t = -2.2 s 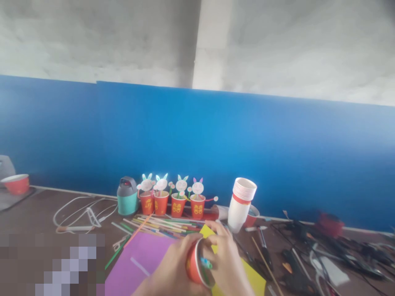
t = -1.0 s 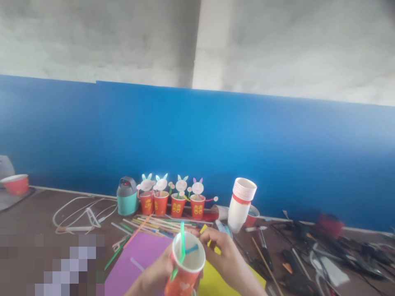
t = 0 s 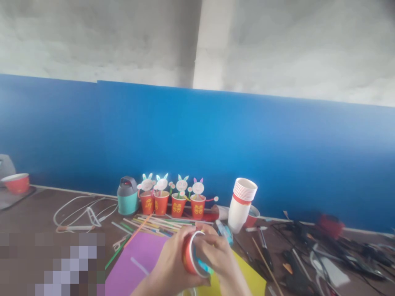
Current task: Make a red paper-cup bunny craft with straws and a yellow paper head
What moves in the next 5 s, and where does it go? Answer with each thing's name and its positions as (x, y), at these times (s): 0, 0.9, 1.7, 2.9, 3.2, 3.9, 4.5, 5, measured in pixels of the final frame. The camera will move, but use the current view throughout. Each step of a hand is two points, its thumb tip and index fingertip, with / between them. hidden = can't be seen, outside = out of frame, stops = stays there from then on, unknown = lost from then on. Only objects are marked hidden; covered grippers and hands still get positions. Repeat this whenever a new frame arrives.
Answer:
red paper cup: (193, 254) (194, 252) (197, 261) (196, 256) (189, 259) (189, 240) (195, 250) (190, 237)
green bendy straw: (204, 266) (200, 256) (204, 261) (194, 253) (187, 236) (188, 222) (203, 238) (190, 223)
blue bendy straw: (202, 264) (199, 254) (203, 261) (197, 244) (194, 241) (196, 226) (207, 237) (197, 227)
left hand: (206, 286)/(198, 232) (209, 285)/(196, 232) outside/(204, 240) (195, 294)/(197, 233) (180, 248)/(195, 240) (198, 259)/(198, 244) (200, 279)/(204, 250) (197, 254)/(198, 232)
right hand: (193, 235)/(190, 244) (195, 241)/(192, 246) (200, 242)/(197, 255) (205, 227)/(200, 231) (201, 234)/(197, 238) (211, 225)/(208, 223) (199, 236)/(201, 239) (206, 225)/(205, 235)

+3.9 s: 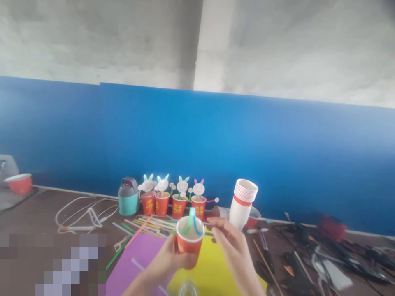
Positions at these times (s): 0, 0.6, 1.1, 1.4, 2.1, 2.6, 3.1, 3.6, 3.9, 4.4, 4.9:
red paper cup: (189, 241) (196, 252) (190, 239) (190, 239) (201, 243) (202, 242) (202, 247) (201, 260) (195, 243) (190, 249) hidden
green bendy straw: (189, 224) (204, 239) (190, 225) (190, 223) (199, 223) (198, 221) (198, 227) (192, 239) (192, 226) (189, 219) hidden
blue bendy straw: (197, 228) (208, 238) (198, 229) (199, 227) (208, 225) (208, 224) (209, 233) (205, 245) (202, 233) (205, 232) (204, 247)
left hand: (198, 260)/(199, 245) (201, 281)/(205, 251) (198, 255)/(199, 234) (198, 255)/(197, 232) (187, 228)/(186, 231) (183, 226)/(183, 228) (184, 228)/(184, 233) (184, 241)/(184, 243) (195, 256)/(199, 226) (192, 240)/(199, 231) unknown
right hand: (212, 226)/(209, 224) (200, 237)/(201, 241) (206, 226)/(205, 237) (204, 238)/(200, 223) (198, 236)/(196, 224) (201, 234)/(196, 225) (199, 243)/(196, 229) (195, 261)/(190, 244) (196, 245)/(192, 222) (206, 235)/(204, 238) (203, 253)/(211, 260)

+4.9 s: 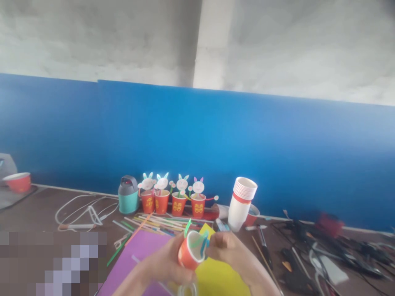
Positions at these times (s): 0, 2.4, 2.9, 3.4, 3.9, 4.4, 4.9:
red paper cup: hidden (183, 233) (182, 233) (190, 240) (197, 259) (194, 282) (197, 278)
green bendy straw: hidden (175, 215) (175, 217) (187, 229) (186, 244) (194, 256) (196, 246)
blue bendy straw: (204, 243) (193, 215) (193, 215) (199, 235) (208, 249) (214, 293) hidden

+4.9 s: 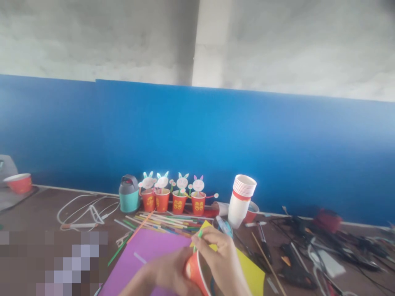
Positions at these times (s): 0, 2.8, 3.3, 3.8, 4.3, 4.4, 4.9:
red paper cup: (197, 273) (197, 244) (196, 240) (186, 235) (190, 234) (188, 234) (186, 235)
green bendy straw: (197, 243) (191, 236) (189, 229) (180, 220) (181, 222) (181, 224) (171, 225)
blue bendy straw: hidden (205, 245) (204, 237) (194, 224) (194, 227) (193, 229) (192, 231)
left hand: outside/(209, 274) (203, 264)/(204, 240) (200, 254)/(201, 229) (188, 235)/(188, 219) (181, 219)/(178, 204) (180, 221)/(176, 206) (186, 220)/(190, 225)

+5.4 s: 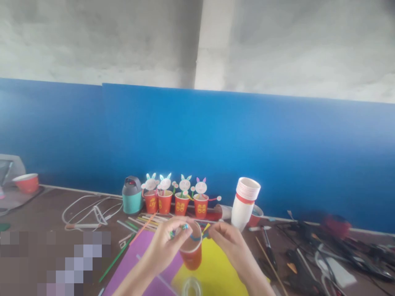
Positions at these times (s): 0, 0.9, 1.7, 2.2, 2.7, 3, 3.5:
red paper cup: (191, 245) (196, 237) (187, 249) (191, 243) (197, 244) (200, 244) (201, 252)
green bendy straw: (177, 231) (185, 218) (188, 217) (188, 226) (190, 227) stops
blue bendy straw: (197, 237) (203, 222) (208, 236) (202, 236) (207, 244) (210, 248) (210, 246)
left hand: (192, 227)/(196, 228) (181, 220)/(183, 202) (190, 234)/(197, 227) (190, 241)/(194, 222) unknown
right hand: (207, 228)/(209, 239) (192, 248)/(187, 236) (205, 241)/(210, 249) (212, 246)/(206, 227) (210, 233)/(208, 219) (208, 231)/(209, 237) (208, 232)/(209, 235)

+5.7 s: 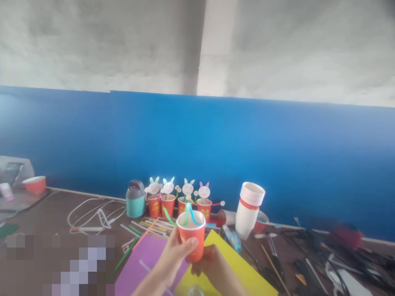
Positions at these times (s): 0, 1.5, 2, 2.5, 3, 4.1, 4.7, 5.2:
red paper cup: (192, 237) (204, 251) (207, 263) (208, 263) (205, 251) (200, 248) (198, 254) (195, 252)
green bendy straw: (183, 220) (188, 241) (190, 249) (191, 249) (193, 238) (191, 242) (191, 238) (189, 232)
blue bendy straw: (197, 221) (214, 246) (213, 258) (212, 261) (211, 248) (209, 248) (204, 240) (204, 237)
left hand: (198, 238)/(197, 219) (215, 282)/(210, 237) outside/(215, 247) outside/(216, 247) (219, 279)/(213, 238) (211, 277)/(211, 244) (207, 269)/(207, 248) (204, 265)/(206, 246)
right hand: (190, 260)/(187, 271) (207, 246)/(211, 252) (207, 261)/(207, 265) (204, 264)/(203, 266) (211, 245)/(207, 235) (218, 242)/(220, 247) (214, 240)/(217, 248) (219, 235)/(216, 243)

